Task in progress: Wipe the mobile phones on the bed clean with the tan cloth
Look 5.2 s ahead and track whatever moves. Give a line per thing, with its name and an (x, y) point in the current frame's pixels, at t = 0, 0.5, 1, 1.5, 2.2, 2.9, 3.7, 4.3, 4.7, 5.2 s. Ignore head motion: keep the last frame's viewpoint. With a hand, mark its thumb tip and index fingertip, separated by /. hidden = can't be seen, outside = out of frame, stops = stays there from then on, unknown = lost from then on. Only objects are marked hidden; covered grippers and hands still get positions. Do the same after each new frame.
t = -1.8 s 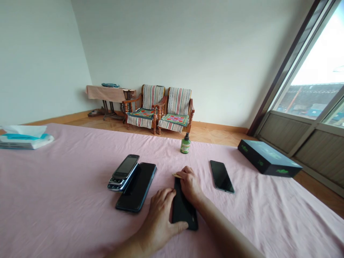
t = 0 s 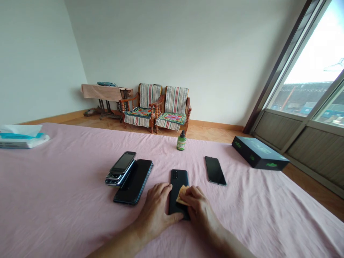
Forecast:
tan cloth: (182, 195) (169, 205) (186, 209) (188, 201) (190, 199) (191, 197) (193, 201) stops
left hand: (179, 216)/(175, 188) (175, 227)/(176, 188) (177, 223)/(178, 190) (170, 211)/(178, 191) (173, 194)/(178, 185) (174, 196)/(179, 190) (173, 228)/(188, 210) (180, 223)/(182, 192) (172, 202)/(174, 183) (177, 205)/(179, 188)
right hand: (192, 206)/(177, 202) (182, 214)/(164, 217) (196, 222)/(180, 216) (184, 193)/(181, 200) (200, 211)/(190, 197) (193, 213)/(185, 198) (189, 200)/(184, 205) (188, 199)/(184, 197) stops

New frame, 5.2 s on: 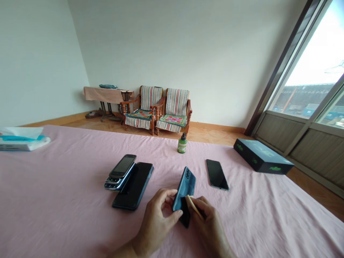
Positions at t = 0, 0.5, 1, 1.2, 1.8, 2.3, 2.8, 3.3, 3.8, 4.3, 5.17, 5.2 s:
tan cloth: (193, 206) (193, 205) (200, 175) (199, 181) (200, 177) (195, 186) (191, 190) stops
left hand: (178, 211)/(179, 193) (177, 202)/(172, 205) (175, 218)/(180, 221) (175, 217)/(180, 221) (172, 206)/(172, 211) (176, 210)/(171, 182) (179, 202)/(172, 182) (180, 199)/(178, 182) stops
right hand: (188, 203)/(183, 201) (188, 204)/(184, 206) (197, 172)/(196, 180) (198, 181)/(193, 178) (198, 177)/(195, 179) (193, 183)/(191, 191) (189, 187)/(190, 199) (189, 188)/(190, 200) (188, 188)/(187, 197) (187, 190)/(183, 193) stops

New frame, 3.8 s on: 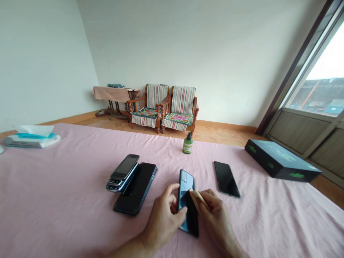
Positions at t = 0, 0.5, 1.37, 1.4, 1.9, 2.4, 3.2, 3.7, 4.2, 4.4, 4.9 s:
dark blue smartphone: (188, 201) (188, 202) (188, 202) (187, 202) (188, 202) (187, 202) (190, 195) (193, 195) (192, 196) (192, 196) (181, 198)
left hand: (184, 208)/(182, 187) (185, 207)/(183, 188) (184, 208)/(183, 188) (184, 208)/(183, 188) (184, 207)/(182, 188) (184, 208)/(182, 188) (191, 233)/(199, 206) (199, 234)/(209, 214) (200, 231)/(210, 213) (201, 232)/(210, 216) (177, 198)/(174, 183)
right hand: (194, 195)/(192, 204) (193, 196)/(188, 199) (193, 197)/(188, 199) (193, 197)/(188, 199) (193, 195)/(188, 198) (194, 195)/(189, 199) (194, 197)/(191, 203) (195, 198)/(193, 203) (196, 199)/(194, 205) (195, 199)/(193, 205) (191, 198)/(187, 203)

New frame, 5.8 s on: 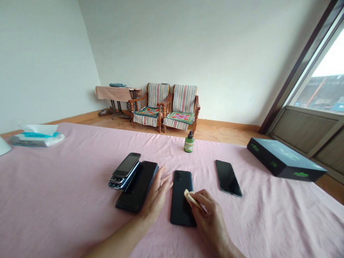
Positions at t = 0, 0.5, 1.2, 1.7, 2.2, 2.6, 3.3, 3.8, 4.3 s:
dark blue smartphone: (183, 197) (183, 197) (183, 197) (182, 196) (181, 196) (186, 196) (184, 198) (175, 188) (187, 195)
tan cloth: (191, 199) (189, 199) (186, 201) (188, 199) (203, 195) (211, 192) (209, 193) (207, 193) (204, 195)
left hand: (168, 177)/(167, 167) (166, 172)/(167, 165) (166, 163)/(169, 162) (177, 191)/(177, 185) (177, 187)/(178, 175) (188, 199)/(182, 169) (187, 201)/(184, 172) (181, 186)/(175, 170) (190, 200)/(186, 176)
right hand: (190, 201)/(184, 199) (189, 202)/(182, 199) (195, 212)/(181, 203) (194, 211)/(181, 202) (203, 188)/(201, 198) (213, 186)/(210, 194) (211, 187)/(207, 193) (209, 186)/(207, 195) (203, 189)/(199, 194)

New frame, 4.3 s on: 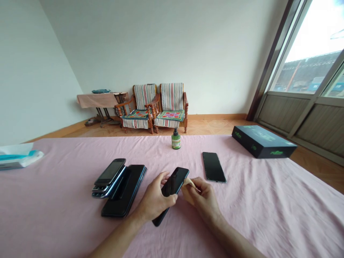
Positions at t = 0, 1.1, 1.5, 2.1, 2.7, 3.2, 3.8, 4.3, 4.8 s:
dark blue smartphone: (171, 192) (170, 192) (170, 191) (170, 190) (171, 191) (170, 192) (157, 184) stops
tan cloth: (188, 188) (187, 193) (187, 192) (185, 195) (186, 194) (186, 195) stops
left hand: (175, 196)/(171, 173) (177, 187)/(175, 173) (176, 185)/(173, 172) (176, 187)/(172, 173) (177, 186)/(173, 173) (177, 185)/(173, 174) (164, 169)/(165, 169) (160, 167)/(163, 172) (160, 168)/(165, 173)

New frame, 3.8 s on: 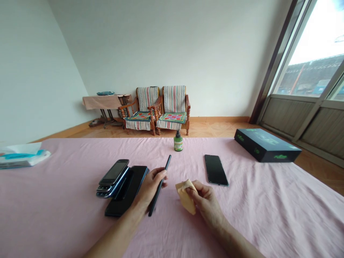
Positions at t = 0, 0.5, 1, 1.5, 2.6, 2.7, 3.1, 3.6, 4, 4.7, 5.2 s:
left hand: (167, 171)/(167, 170) (163, 168)/(166, 174) (163, 170)/(167, 174) (163, 170)/(167, 175) (162, 169)/(168, 175) (162, 169)/(168, 175) (167, 177)/(169, 178) (169, 177)/(169, 172) (167, 176)/(165, 172) stops

